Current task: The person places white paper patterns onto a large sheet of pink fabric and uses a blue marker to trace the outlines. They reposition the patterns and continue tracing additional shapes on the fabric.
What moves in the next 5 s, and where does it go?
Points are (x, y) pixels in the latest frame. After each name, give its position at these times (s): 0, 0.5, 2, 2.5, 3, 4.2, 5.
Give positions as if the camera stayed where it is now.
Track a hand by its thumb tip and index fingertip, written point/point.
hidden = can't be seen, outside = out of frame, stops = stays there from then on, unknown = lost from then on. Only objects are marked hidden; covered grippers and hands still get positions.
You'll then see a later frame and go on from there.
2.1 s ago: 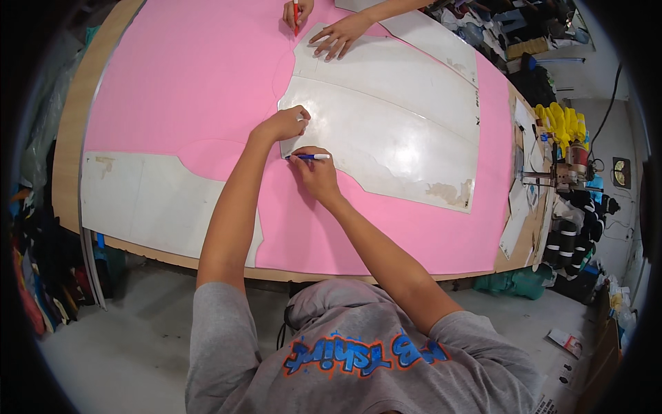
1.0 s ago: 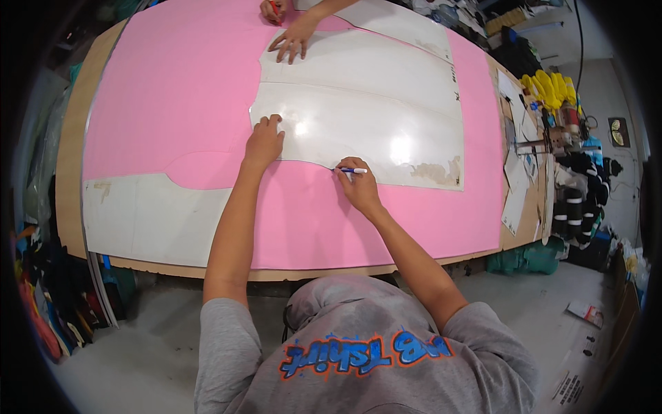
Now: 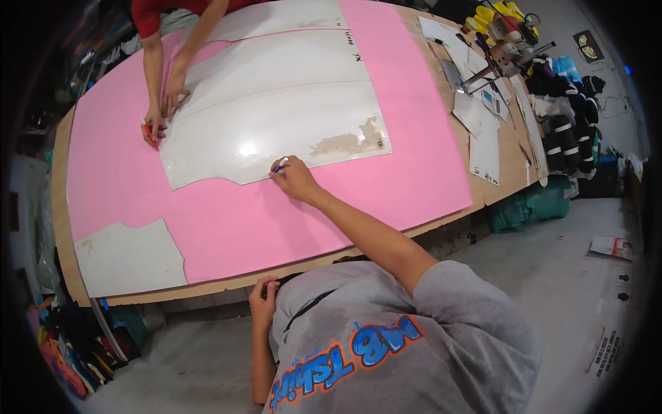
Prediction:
large white XL shirt pattern: (269, 97) (269, 97) (269, 97) (267, 100) (263, 102) (238, 224) (180, 227)
blue marker pen: (279, 167) (358, 152) (403, 156) (398, 156) (405, 148) (436, 200) (387, 263)
white pen cap: (283, 161) (364, 147) (417, 155) (410, 156) (418, 145) (437, 238) (397, 283)
left hand: (272, 282)/(276, 278) (316, 291)/(316, 289) (347, 169)/(334, 169) (334, 153)/(332, 158) (323, 146)/(320, 145) unknown
right hand: (272, 175)/(275, 175) (352, 157)/(351, 157) (395, 153)/(393, 156) (391, 154)/(389, 155) (397, 146)/(394, 149) (419, 209)/(427, 186) (361, 256)/(360, 248)

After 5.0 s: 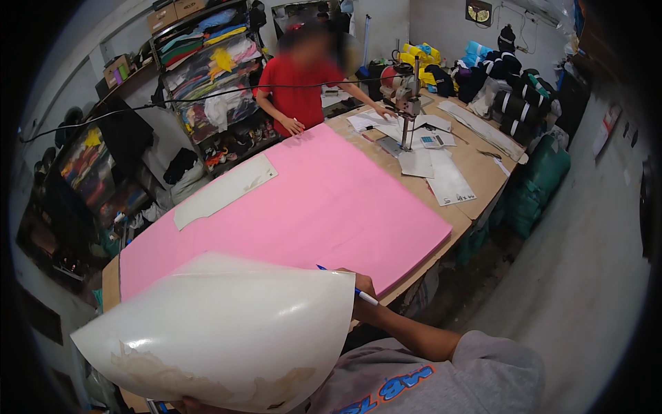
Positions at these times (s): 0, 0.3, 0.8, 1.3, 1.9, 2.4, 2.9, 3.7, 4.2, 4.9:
large white XL shirt pattern: (222, 321) (208, 319) (249, 258) (269, 318) (279, 347) (272, 355) (293, 362) (315, 312) (319, 313) (316, 308)
blue marker pen: (352, 287) (347, 301) (387, 275) (366, 311) (361, 298) (370, 298) (373, 297) (390, 257) (385, 257) (384, 266)
white pen cap: (369, 299) (362, 303) (398, 280) (405, 324) (390, 298) (393, 297) (385, 305) (391, 270) (386, 269) (386, 279)
right hand: (329, 288)/(325, 282) (321, 304)/(319, 302) (339, 274)/(337, 269) (348, 323)/(340, 315) (356, 319)/(340, 313) (365, 312)/(347, 306) (362, 314)/(355, 298) (386, 265)/(382, 251) (385, 264)/(377, 252) (386, 271)/(379, 259)

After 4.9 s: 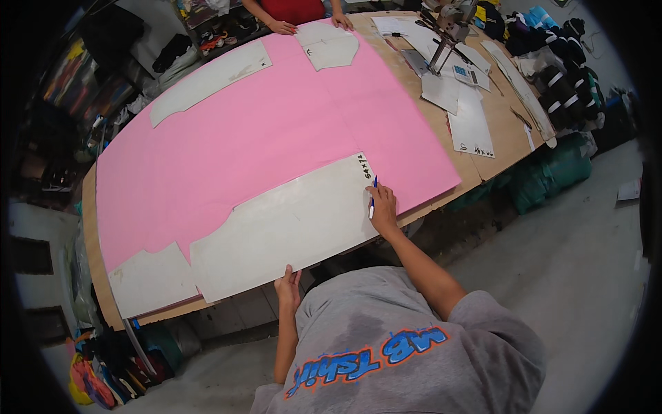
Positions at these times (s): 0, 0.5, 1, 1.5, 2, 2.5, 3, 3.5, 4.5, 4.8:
blue marker pen: (373, 197) (380, 200) (381, 207) (378, 205) (382, 206) (386, 201) (380, 201) (381, 204) (347, 218) (355, 219)
white pen cap: (371, 212) (379, 215) (380, 223) (378, 221) (384, 219) (390, 212) (381, 214) (380, 217) (352, 235) (361, 233)
left hand: (288, 265)/(287, 261) (290, 262)/(292, 266) (290, 261)/(295, 263) (287, 262)/(290, 264) (290, 260)/(295, 262) (281, 265)/(288, 265) (253, 278)/(257, 276) (253, 276)/(256, 275) (287, 260)/(288, 261) (302, 256)/(302, 257)
right hand: (373, 203)/(369, 187) (381, 210)/(376, 191) (382, 215)/(376, 197) (378, 216)/(372, 197) (383, 210)/(376, 196) (387, 205)/(378, 192) (382, 207)/(376, 192) (381, 213)/(375, 196) (346, 222)/(342, 212) (353, 225)/(347, 215)

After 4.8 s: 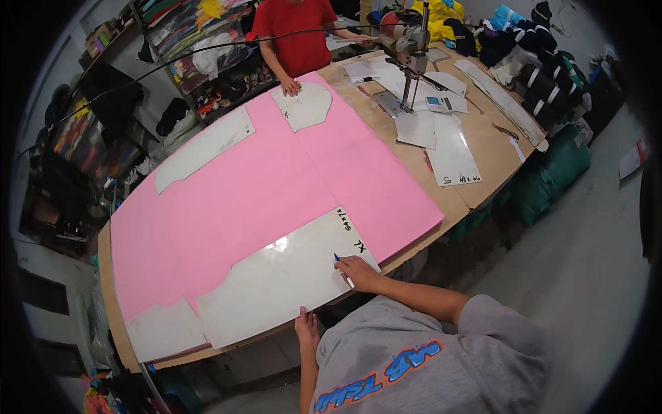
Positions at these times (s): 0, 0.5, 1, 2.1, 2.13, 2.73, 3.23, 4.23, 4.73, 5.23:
large white XL shirt pattern: (284, 277) (285, 279) (294, 292) (175, 380) (170, 379) (179, 341) (161, 327) (130, 250) (107, 277) (107, 277)
blue marker pen: (343, 270) (347, 281) (363, 288) (274, 363) (267, 363) (239, 329) (230, 309) (241, 280) (240, 289) (273, 291)
white pen cap: (351, 283) (359, 293) (386, 303) (299, 375) (291, 376) (256, 349) (244, 329) (253, 302) (250, 310) (281, 310)
left hand: (301, 307)/(302, 308) (306, 303)/(306, 303) (273, 333)/(266, 320) (186, 362)/(192, 359) (184, 361)/(190, 359) (180, 337)/(188, 321) (165, 336)/(173, 323) (106, 306)/(111, 303) (188, 293)/(191, 287) (247, 371)/(268, 365)
right hand: (342, 276)/(335, 267) (348, 289)/(337, 279) (364, 292)/(349, 285) (276, 366)/(260, 365) (269, 367)/(253, 365) (236, 334)/(226, 327) (223, 307)/(220, 302) (235, 278)/(232, 272) (235, 287)/(229, 281) (270, 292)/(264, 285)

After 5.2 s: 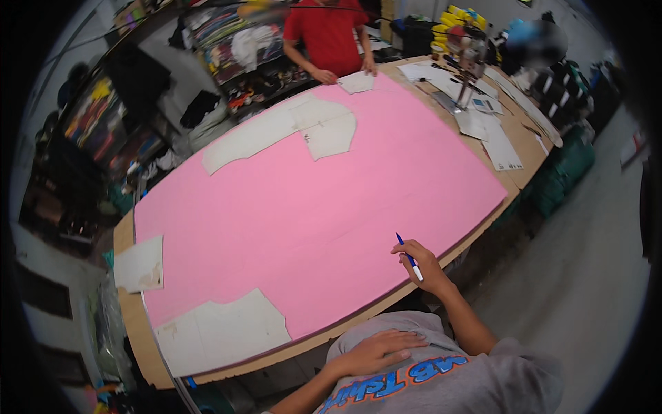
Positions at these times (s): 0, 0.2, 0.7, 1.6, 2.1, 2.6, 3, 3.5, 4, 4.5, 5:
blue marker pen: (409, 256) (434, 269) (456, 293) (448, 263) (444, 269) (404, 289) (388, 294) (385, 302) (381, 292) (363, 288) (374, 295)
white pen cap: (418, 273) (439, 285) (456, 305) (453, 282) (485, 280) (444, 308) (435, 302) (429, 310) (425, 298) (431, 286) (434, 281)
left hand: (403, 345)/(417, 333) (409, 363)/(425, 351) (427, 366)/(443, 357) (413, 300)/(418, 310) (400, 284)/(407, 258) (380, 286)/(391, 271) (375, 296)/(377, 283) (372, 296)/(367, 296) (368, 289)/(371, 283) (339, 283)/(344, 278) (367, 282)/(374, 278)
right hand: (404, 257)/(397, 251) (428, 268)/(423, 263) (454, 292)/(451, 286) (442, 259)/(439, 249) (437, 271)/(418, 258) (408, 309)/(413, 264) (432, 302)/(432, 294) (436, 301)/(428, 317) (432, 278)/(435, 314) (438, 282)/(436, 300) (434, 283)/(434, 289)

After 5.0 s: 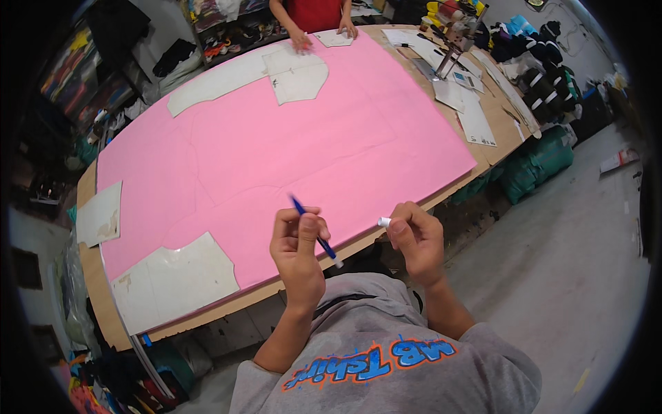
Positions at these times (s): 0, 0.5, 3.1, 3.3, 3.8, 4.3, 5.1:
blue marker pen: (316, 231) (360, 227) hidden hidden hidden hidden hidden
white pen cap: (385, 221) (382, 207) hidden hidden hidden hidden hidden
left hand: (307, 214)/(316, 212) (361, 234)/(365, 228) (336, 263)/(337, 266) (308, 276)/(309, 276) (339, 262)/(337, 264) (327, 280)/(326, 280) (383, 312)/(387, 309)
right hand: (385, 223)/(385, 232) (388, 211)/(393, 204) (631, 216)/(639, 212) (514, 144)/(511, 134) (404, 168)/(403, 152) (366, 191)/(355, 177) (290, 251)/(272, 255)

